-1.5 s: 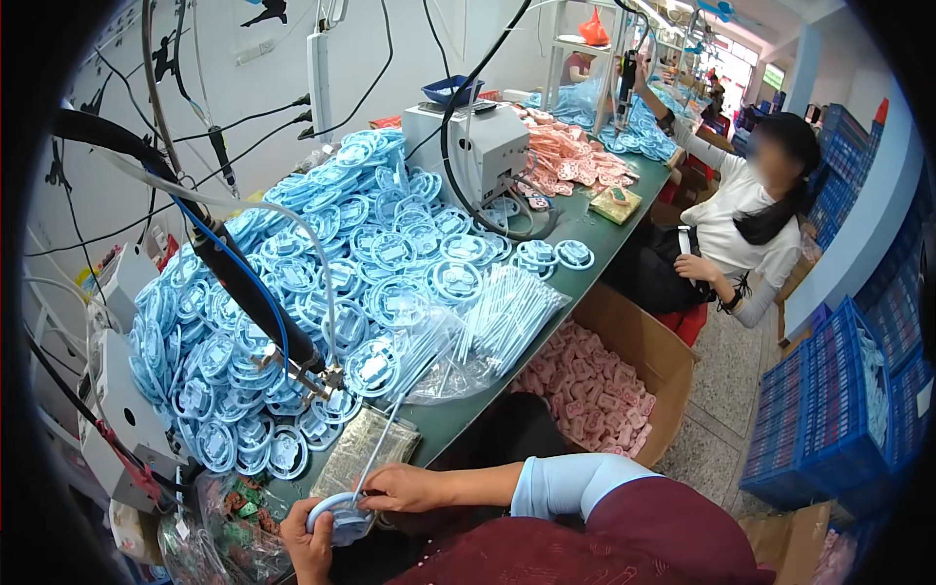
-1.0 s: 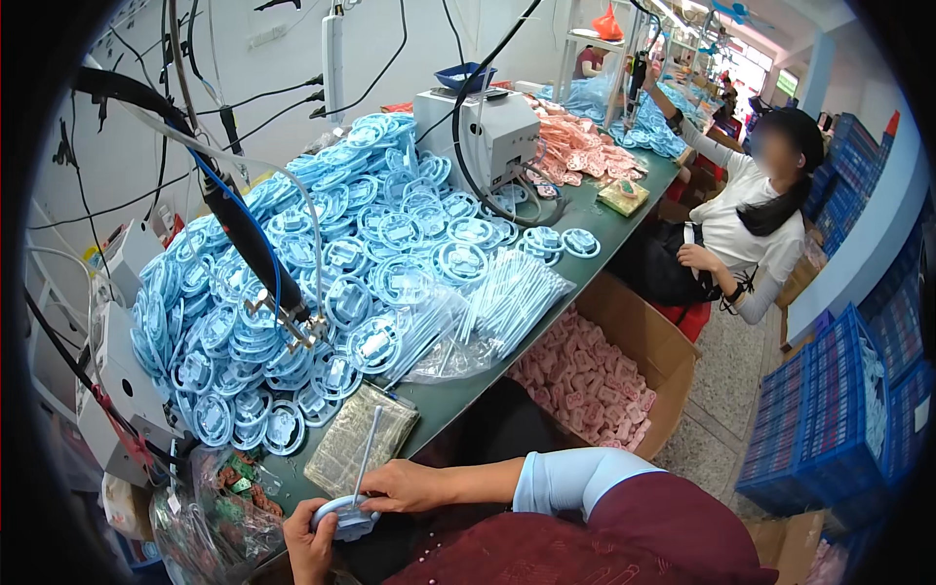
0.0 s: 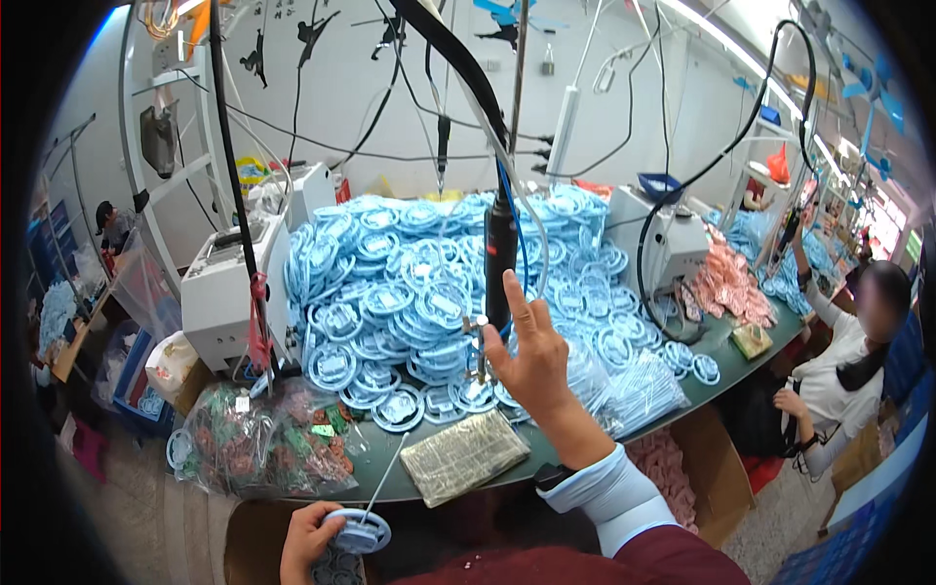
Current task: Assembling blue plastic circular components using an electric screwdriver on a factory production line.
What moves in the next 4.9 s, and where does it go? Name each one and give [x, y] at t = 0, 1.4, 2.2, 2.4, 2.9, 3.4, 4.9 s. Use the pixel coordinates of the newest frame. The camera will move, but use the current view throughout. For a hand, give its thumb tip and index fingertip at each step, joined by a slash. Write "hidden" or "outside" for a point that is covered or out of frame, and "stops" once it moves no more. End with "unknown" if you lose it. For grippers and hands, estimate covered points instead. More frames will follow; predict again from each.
assembled blue toy steering wheel with rod: [358, 531] [301, 575] hidden hidden hidden hidden hidden
blue plastic wheel base half: hidden hidden [444, 401] [446, 401] [459, 425] [481, 439] [459, 447]
small brown circuit board: hidden hidden hidden hidden hidden [434, 481] [418, 467]
left hand: [343, 521]/[344, 515] [288, 568]/[290, 566] [348, 502]/[345, 492] [354, 452]/[350, 440] [342, 428]/[323, 406] [428, 479]/[428, 463] [420, 475]/[420, 466]
right hand: [494, 330]/[517, 272] [541, 381]/[539, 380] [448, 413]/[447, 392] [447, 411]/[446, 393] [472, 417]/[462, 410] [502, 444]/[497, 422] [493, 469]/[477, 456]

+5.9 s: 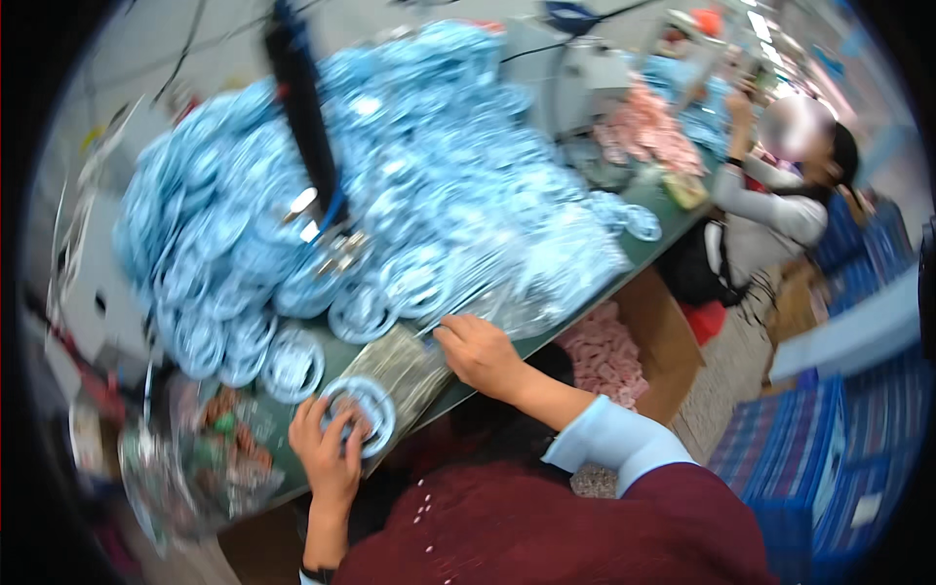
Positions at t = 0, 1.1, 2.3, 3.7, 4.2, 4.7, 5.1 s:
black electric screwdriver: [304, 120] [304, 120] [304, 120] [304, 120] [304, 120] [326, 119] [292, 118]
blue plastic wheel base half: [358, 415] [356, 411] [355, 410] [344, 404] [362, 405] stops
left hand: [358, 431]/[349, 414] [361, 439]/[347, 412] [357, 436]/[347, 413] [344, 431]/[335, 408] [366, 424]/[354, 403] [371, 419]/[357, 396] [368, 428]/[357, 407]
right hand: [450, 352]/[441, 334] [468, 310]/[465, 304] [468, 314]/[461, 301] [462, 309]/[457, 296] [372, 246]/[440, 144] [309, 199]/[371, 96] [303, 191]/[327, 96]

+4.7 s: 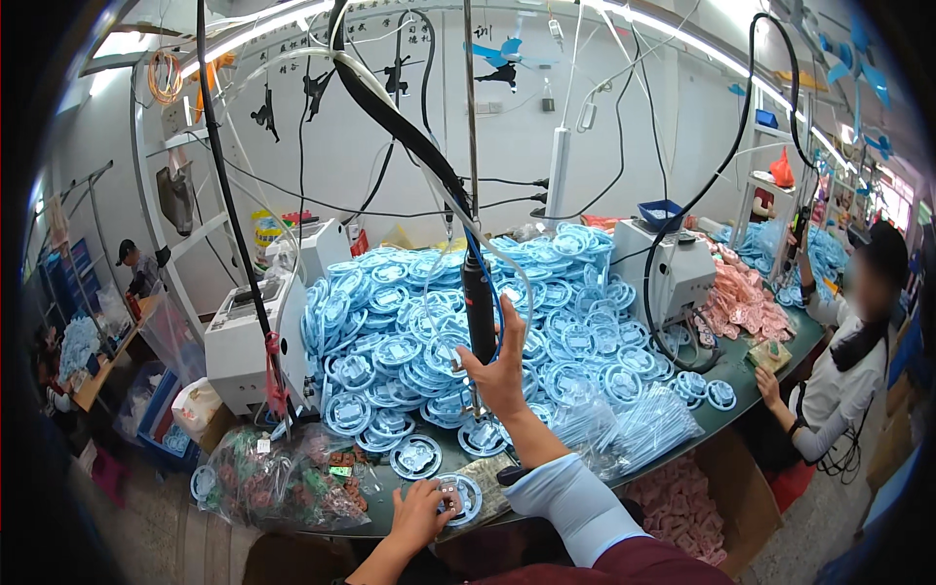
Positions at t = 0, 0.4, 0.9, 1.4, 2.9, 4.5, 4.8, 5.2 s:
black electric screwdriver: [478, 309] [462, 306] [460, 290] [461, 295] [474, 300] [476, 301] [476, 302] [481, 312]
right hand: [461, 351]/[504, 299] [459, 345]/[482, 299] [457, 341]/[476, 295] [456, 345]/[477, 296] [465, 348]/[490, 301] [465, 349]/[489, 301] [464, 349]/[489, 302] [466, 358]/[504, 307]

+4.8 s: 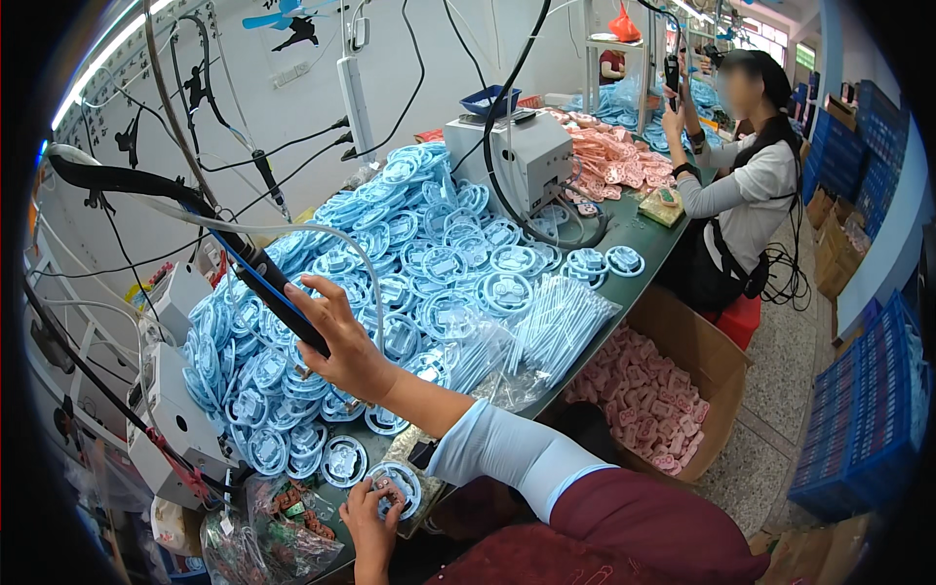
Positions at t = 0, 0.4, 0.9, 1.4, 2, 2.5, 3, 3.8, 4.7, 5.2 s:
black electric screwdriver: [278, 294] [292, 301] [290, 316] [290, 316] [290, 316] [290, 316] [290, 316] hidden hidden [289, 313]
thin blue plastic rod: hidden hidden hidden hidden hidden hidden [409, 441] [433, 459] [447, 448] [444, 449]
left hand: [400, 512]/[385, 494] [401, 511]/[386, 493] [401, 513]/[386, 498] [409, 508]/[393, 491] [412, 510]/[395, 492] [403, 515]/[388, 497] [435, 511]/[396, 488] stops
right hand: [305, 343]/[290, 287] [313, 351]/[317, 281] [388, 405]/[380, 371] [460, 426]/[453, 417] [458, 401]/[448, 396] [467, 402]/[466, 400] [432, 440]/[419, 434] [440, 456]/[433, 454] [438, 465]/[427, 464] [311, 339]/[306, 317]

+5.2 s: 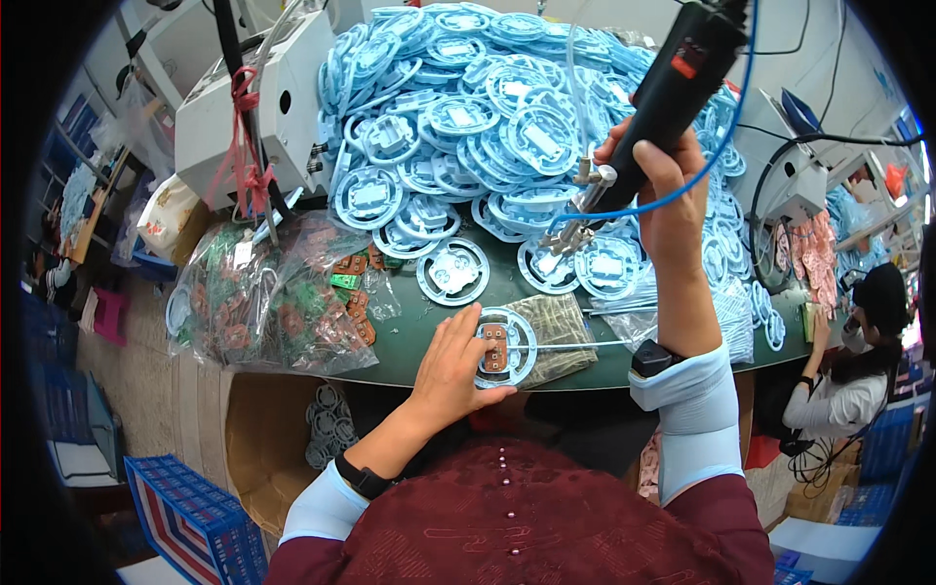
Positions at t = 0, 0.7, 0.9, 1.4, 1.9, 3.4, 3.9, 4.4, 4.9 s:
black electric screwdriver: [665, 105] [611, 158] [603, 155] [611, 162] [676, 152] [656, 198] [657, 217] [674, 205] [662, 207]
blue plastic wheel base half: [500, 348] [501, 350] [500, 350] [501, 349] [500, 349] [498, 327] stops
small brown circuit board: [494, 348] [497, 351] [497, 351] [496, 352] [496, 351] [499, 319] stops
left hand: [506, 388]/[493, 343] [500, 363]/[490, 343] [498, 362]/[494, 340] [499, 364]/[490, 340] [498, 374]/[490, 341] [504, 373]/[497, 325] stops
right hand: [637, 149]/[637, 119] [537, 197]/[559, 123] [528, 200]/[547, 128] [534, 203]/[556, 133] [585, 189]/[604, 107] [571, 229]/[600, 137] [567, 241]/[594, 166] [583, 239]/[616, 145] [580, 232]/[609, 155]

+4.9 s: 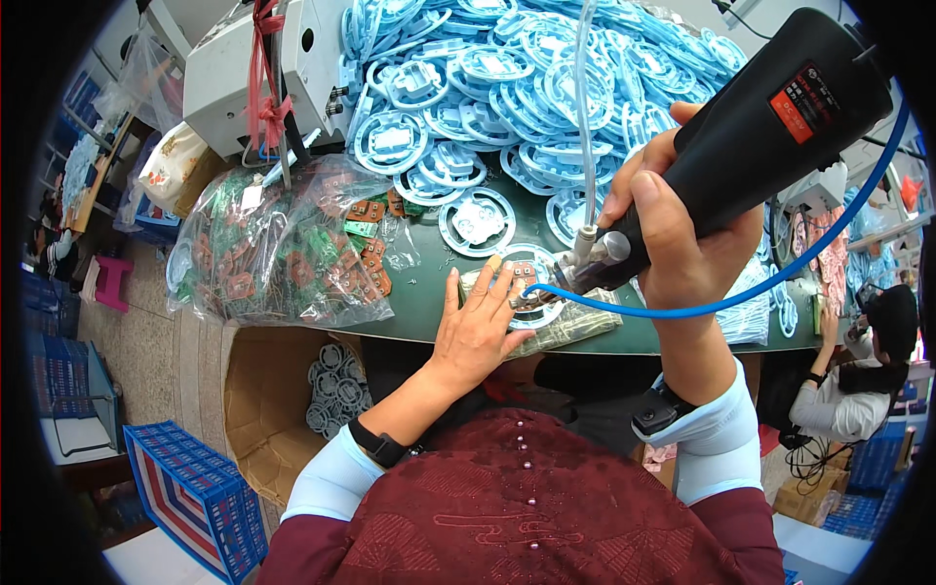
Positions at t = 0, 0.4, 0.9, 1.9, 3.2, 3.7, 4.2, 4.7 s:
black electric screwdriver: [731, 154] [748, 177] [770, 88] [709, 53] stops
blue plastic wheel base half: [525, 287] [525, 284] [527, 301] [527, 301] [513, 311] [515, 310] [518, 309] [529, 304]
thin blue plastic rod: hidden hidden [615, 301] [615, 301] [601, 293] [596, 289] [595, 290] [603, 292]
blue plastic wheel cover half: [477, 222] [477, 222] [477, 222] [403, 197] [519, 299] [512, 302] [514, 303] [530, 309]
left hand: [528, 334]/[514, 302] [524, 333]/[520, 282] [508, 282]/[494, 243] [372, 224]/[384, 215] [483, 297]/[499, 290] [482, 301]/[502, 295] [495, 301]/[498, 302] [489, 320]/[507, 298]
right hand: [643, 172]/[674, 100] [631, 197]/[666, 126] [701, 116]/[733, 87] [443, 210]/[441, 200] [529, 350]/[525, 255] [517, 349]/[522, 263] [503, 350]/[520, 265] [677, 96]/[681, 65]

